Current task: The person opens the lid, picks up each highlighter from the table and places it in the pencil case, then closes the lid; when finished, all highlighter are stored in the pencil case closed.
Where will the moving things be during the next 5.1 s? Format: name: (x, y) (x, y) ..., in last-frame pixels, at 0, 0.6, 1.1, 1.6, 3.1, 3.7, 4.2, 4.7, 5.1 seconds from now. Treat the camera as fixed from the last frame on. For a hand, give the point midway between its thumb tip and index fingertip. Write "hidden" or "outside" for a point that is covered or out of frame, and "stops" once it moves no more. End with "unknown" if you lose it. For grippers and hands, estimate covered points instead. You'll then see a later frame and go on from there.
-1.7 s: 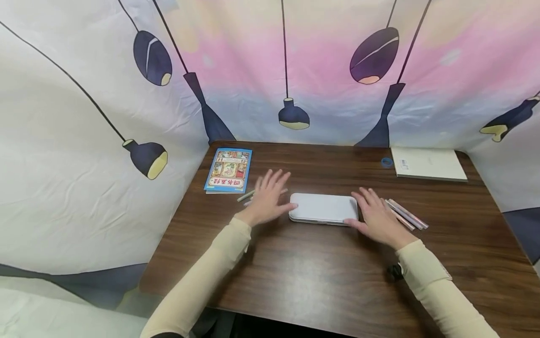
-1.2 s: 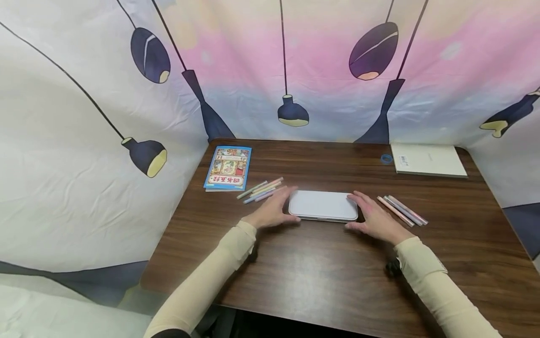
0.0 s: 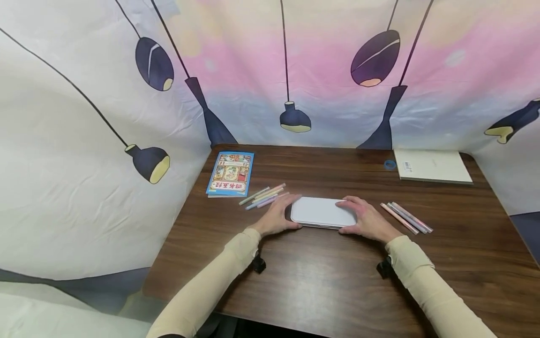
peach highlighter: (399, 219) (399, 219) (399, 219) (399, 219) (399, 219) (399, 219) (399, 219) (396, 217) (387, 209)
right hand: (333, 218) (334, 215) (339, 209) (344, 192) (344, 204) (387, 218) (410, 232) (405, 230) (395, 222)

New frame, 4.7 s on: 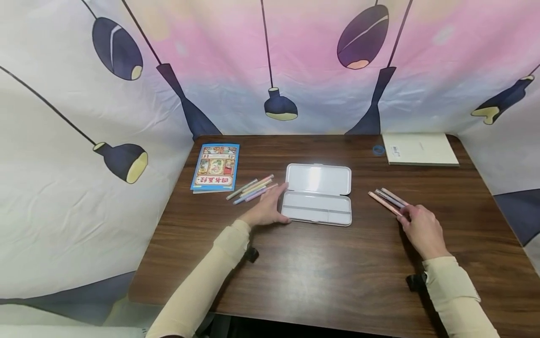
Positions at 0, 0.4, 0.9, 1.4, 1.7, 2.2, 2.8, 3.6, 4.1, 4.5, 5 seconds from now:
peach highlighter: (386, 206) (377, 199) (329, 199) (305, 209) (302, 211) stops
gray highlighter: (392, 201) (392, 201) (392, 201) (392, 201) (392, 201) (392, 201) (389, 199) (395, 203) (386, 197) (363, 196) (320, 204)
right hand: (395, 217) (385, 210) (336, 205) (311, 211) (311, 215) (315, 213) (384, 203) (403, 212) (394, 205) (369, 201) (327, 206)

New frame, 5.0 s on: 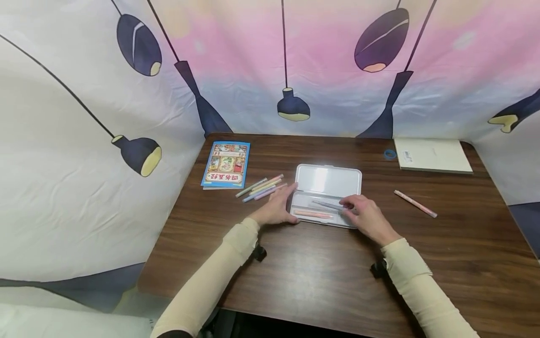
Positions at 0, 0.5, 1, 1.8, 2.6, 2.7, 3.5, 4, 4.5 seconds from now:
gray highlighter: (331, 206) (315, 209) stops
pink highlighter: (416, 204) (416, 204) (416, 204) (417, 202) (418, 203) (418, 203) (411, 203) (399, 196) (381, 188)
right hand: (337, 208) (321, 210) (326, 209) (425, 207) (426, 210) (426, 210) (415, 208) (404, 200) (385, 190)

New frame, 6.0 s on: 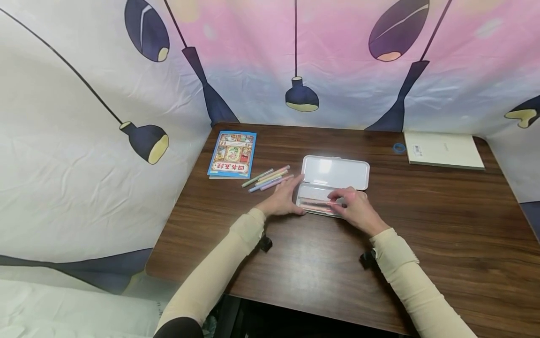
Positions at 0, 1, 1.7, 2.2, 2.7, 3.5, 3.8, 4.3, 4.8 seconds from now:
left hand: (299, 194) (299, 194) (299, 194) (299, 194) (299, 193) (299, 194) (298, 194) (258, 172) (253, 189)
right hand: (325, 203) (360, 196) (356, 190) stops

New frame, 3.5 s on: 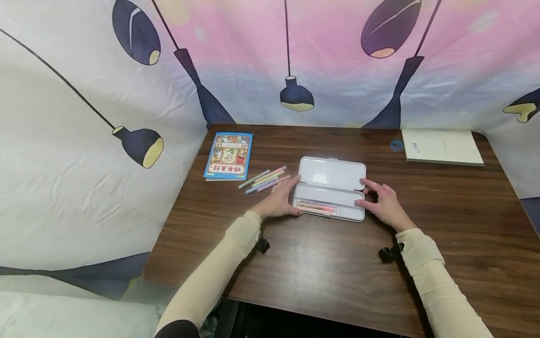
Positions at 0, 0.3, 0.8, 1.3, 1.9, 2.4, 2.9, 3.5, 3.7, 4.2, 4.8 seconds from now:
lilac highlighter: (273, 183) (273, 183) (273, 183) (273, 183) (273, 183) (274, 183) (276, 184) (281, 180) (286, 181) (323, 187) (332, 195)
left hand: (295, 195) (294, 195) (254, 174) (249, 190) (252, 189) (256, 187) (256, 186) (261, 181) (271, 179) (302, 184) (312, 192)

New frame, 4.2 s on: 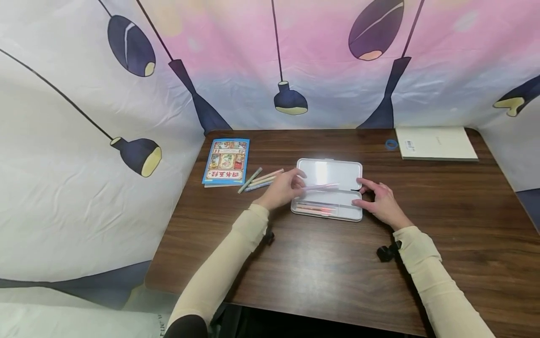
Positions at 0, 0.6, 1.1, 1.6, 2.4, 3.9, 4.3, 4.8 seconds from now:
lilac highlighter: (320, 188) (329, 196) stops
light blue highlighter: (260, 186) (260, 186) (260, 186) (260, 186) (262, 184) (310, 187) (324, 191) (329, 198)
left hand: (299, 186) (309, 194) (311, 195) (287, 184) (247, 185) (293, 187) (308, 190) (314, 194)

